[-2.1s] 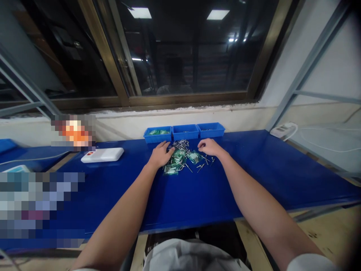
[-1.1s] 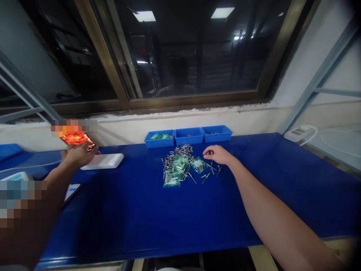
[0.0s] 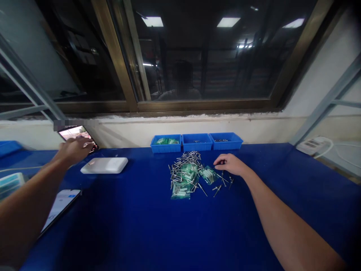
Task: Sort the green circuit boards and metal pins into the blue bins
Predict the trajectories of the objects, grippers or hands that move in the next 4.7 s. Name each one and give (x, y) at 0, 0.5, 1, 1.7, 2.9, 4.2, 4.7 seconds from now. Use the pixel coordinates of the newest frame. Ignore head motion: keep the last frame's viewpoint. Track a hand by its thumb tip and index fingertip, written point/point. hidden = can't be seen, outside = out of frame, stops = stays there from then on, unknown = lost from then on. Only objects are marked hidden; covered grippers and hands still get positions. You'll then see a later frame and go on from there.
metal pin: hidden (214, 156) (204, 157) hidden hidden hidden hidden
left hand: (95, 142)/(94, 142) (200, 165)/(200, 156) (197, 159)/(199, 159) (183, 153)/(181, 154) (197, 167)/(197, 161) (193, 160)/(194, 160) (193, 159)/(194, 161)
right hand: (215, 167)/(214, 166) (209, 160)/(209, 160) (206, 154)/(205, 158) unknown

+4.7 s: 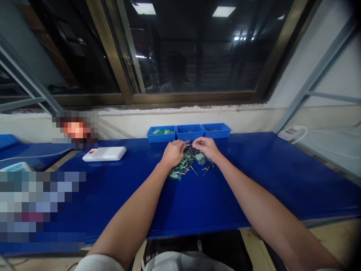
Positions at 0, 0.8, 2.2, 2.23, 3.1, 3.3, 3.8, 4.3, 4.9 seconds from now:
metal pin: (190, 145) (201, 135) hidden hidden hidden hidden hidden hidden hidden
metal pin: hidden hidden hidden hidden (189, 144) (189, 144) (191, 145) (199, 139) hidden
left hand: (185, 145)/(186, 148) (178, 141)/(177, 146) (190, 154)/(187, 148) (190, 154)/(187, 148) (188, 147)/(190, 147) (187, 146)/(189, 146) (188, 147)/(189, 147) (180, 143)/(181, 142) (182, 145)/(179, 140)
right hand: (193, 145)/(193, 144) (204, 139)/(203, 136) (192, 149)/(193, 149) (193, 149)/(193, 149) (190, 144)/(192, 148) (190, 146)/(190, 146) (195, 143)/(193, 145) (203, 141)/(200, 139) (206, 141)/(208, 129)

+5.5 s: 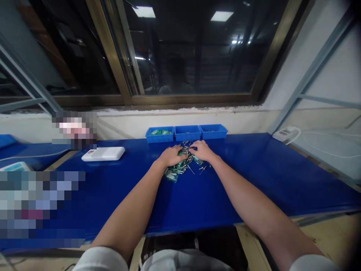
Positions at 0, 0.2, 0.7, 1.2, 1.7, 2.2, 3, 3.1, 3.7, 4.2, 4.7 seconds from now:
metal pin: hidden hidden (189, 148) (187, 144) (189, 144) (197, 135) hidden hidden hidden hidden hidden
left hand: (188, 156)/(184, 148) (187, 152)/(185, 153) (186, 150)/(186, 146) (185, 146)/(186, 147) (185, 146)/(185, 148) (179, 144)/(180, 139) (176, 145)/(176, 141) (176, 145)/(176, 140) (187, 152)/(184, 146) (186, 153)/(187, 152) (188, 147)/(190, 147)
right hand: (190, 150)/(189, 148) (191, 149)/(191, 150) (191, 147)/(190, 148) (189, 144)/(190, 149) (192, 144)/(190, 145) (201, 139)/(199, 137) (205, 139)/(206, 129) (204, 139)/(206, 129) (192, 148)/(192, 142) (191, 149)/(190, 150) (188, 148)/(188, 151)

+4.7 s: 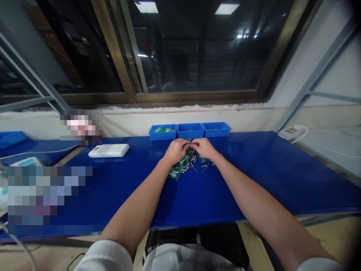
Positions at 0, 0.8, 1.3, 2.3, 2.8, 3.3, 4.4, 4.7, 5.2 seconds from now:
pile of metal pins and green boards: (187, 161) (187, 161) (187, 161) (191, 152) (189, 149) stops
left hand: (190, 145)/(192, 144) (186, 142)/(189, 143) (184, 142)/(185, 139) (189, 166)/(185, 145) (191, 159)/(184, 144) (192, 154)/(184, 141) (184, 142)/(189, 139) (189, 142)/(187, 135) (186, 140)/(185, 140)
right hand: (191, 145)/(191, 148) (190, 143)/(189, 142) (189, 136)/(189, 126) (196, 167)/(198, 142) (192, 155)/(192, 140) (193, 147)/(193, 143) (188, 143)/(189, 140) (191, 139)/(192, 134) (191, 140)/(191, 137)

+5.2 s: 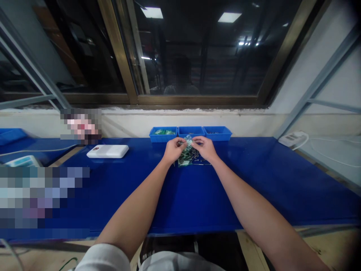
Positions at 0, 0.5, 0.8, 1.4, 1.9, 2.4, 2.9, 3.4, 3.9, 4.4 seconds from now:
small bagged green circuit board: (189, 142) (162, 130) (162, 133) hidden hidden hidden hidden hidden hidden hidden
metal pin: hidden hidden hidden hidden hidden (192, 146) (191, 143) (194, 142) (207, 131) hidden
left hand: (187, 143)/(186, 143) (171, 137)/(166, 128) (170, 140)/(164, 133) (189, 151)/(187, 147) (191, 152)/(188, 146) (192, 151)/(192, 146) (191, 147)/(192, 145) (188, 145)/(190, 139) (181, 145)/(181, 136) (188, 148)/(182, 141)
right hand: (192, 143)/(192, 141) (195, 147)/(194, 144) (195, 148)/(195, 145) (192, 157)/(192, 152) (192, 152)/(193, 154) (193, 146)/(194, 149) (193, 143)/(195, 149) (198, 138)/(194, 143) (210, 132)/(207, 132) (204, 139)/(208, 132)

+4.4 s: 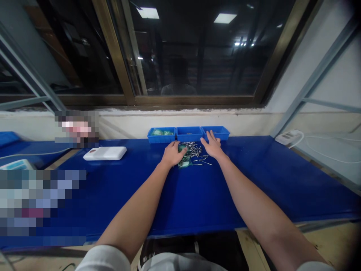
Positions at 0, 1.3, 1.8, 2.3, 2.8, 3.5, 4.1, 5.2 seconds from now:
metal pin: hidden hidden (189, 145) (189, 144) (191, 144) (202, 133) hidden hidden
left hand: (186, 148)/(180, 142) (189, 153)/(185, 146) (190, 149)/(191, 149) (189, 149)/(190, 150) (185, 147)/(187, 148) (180, 145)/(180, 141) (189, 153)/(183, 145) (192, 151)/(190, 146)
right hand: (202, 139)/(206, 132) (195, 150)/(196, 151) (191, 147)/(191, 151) (190, 145)/(192, 151) (193, 145)/(193, 146) (203, 139)/(204, 134) (198, 144)/(199, 140) (192, 142)/(192, 143)

